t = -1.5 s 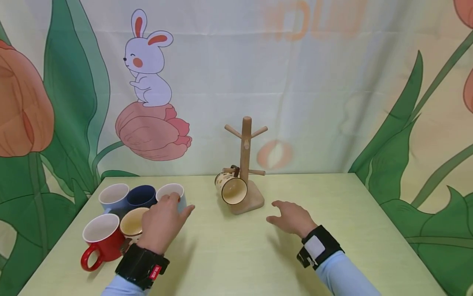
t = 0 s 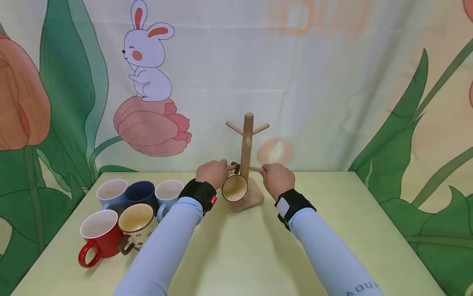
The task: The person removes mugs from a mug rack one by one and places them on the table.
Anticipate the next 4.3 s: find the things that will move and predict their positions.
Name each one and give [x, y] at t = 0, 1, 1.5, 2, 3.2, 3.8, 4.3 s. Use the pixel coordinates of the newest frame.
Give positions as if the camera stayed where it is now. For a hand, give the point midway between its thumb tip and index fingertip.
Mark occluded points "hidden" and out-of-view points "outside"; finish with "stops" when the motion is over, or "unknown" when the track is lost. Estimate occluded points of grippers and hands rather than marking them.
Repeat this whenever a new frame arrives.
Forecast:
cream spotted mug with brown handle: [234, 187] [243, 190] [248, 191] [245, 192] [231, 193] [243, 193] [247, 190]
left hand: [224, 167] [229, 174] [234, 177] [230, 173] [229, 157] [223, 161] [221, 164]
right hand: [254, 170] [254, 163] [254, 160] [254, 161] [235, 175] [241, 176] [249, 175]

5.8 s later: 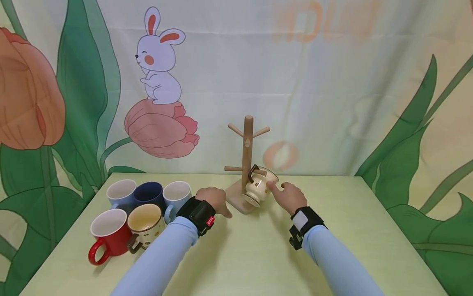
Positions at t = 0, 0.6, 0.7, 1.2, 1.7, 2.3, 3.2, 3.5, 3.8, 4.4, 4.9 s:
cream spotted mug with brown handle: [260, 185] [261, 185] [261, 185] [261, 186] [263, 185] [271, 185] [268, 201] [260, 202] [255, 202] [247, 203] [238, 205]
left hand: [223, 204] [223, 206] [222, 207] [221, 208] [221, 209] [226, 207] [250, 196] [245, 201] [240, 205] [231, 203] [223, 206]
right hand: [266, 180] [259, 180] [258, 180] [254, 180] [257, 179] [264, 178] [263, 188] [256, 192] [252, 195] [254, 198] [261, 201]

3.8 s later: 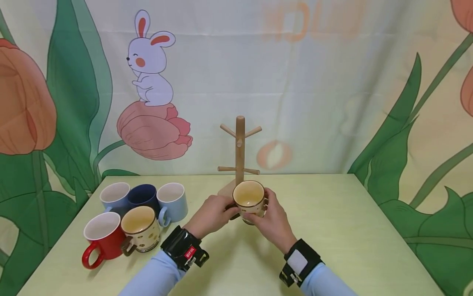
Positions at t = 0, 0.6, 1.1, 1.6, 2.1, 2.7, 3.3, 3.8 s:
cream spotted mug with brown handle: [249, 201] [241, 202] [232, 205] [209, 211] [185, 219] [174, 224] stops
left hand: [234, 204] [225, 202] [217, 206] [199, 212] [179, 220] [169, 225] [169, 219] [180, 191]
right hand: [246, 195] [248, 197] [255, 200] [257, 200] [257, 200] [257, 200] [259, 200] [262, 198]

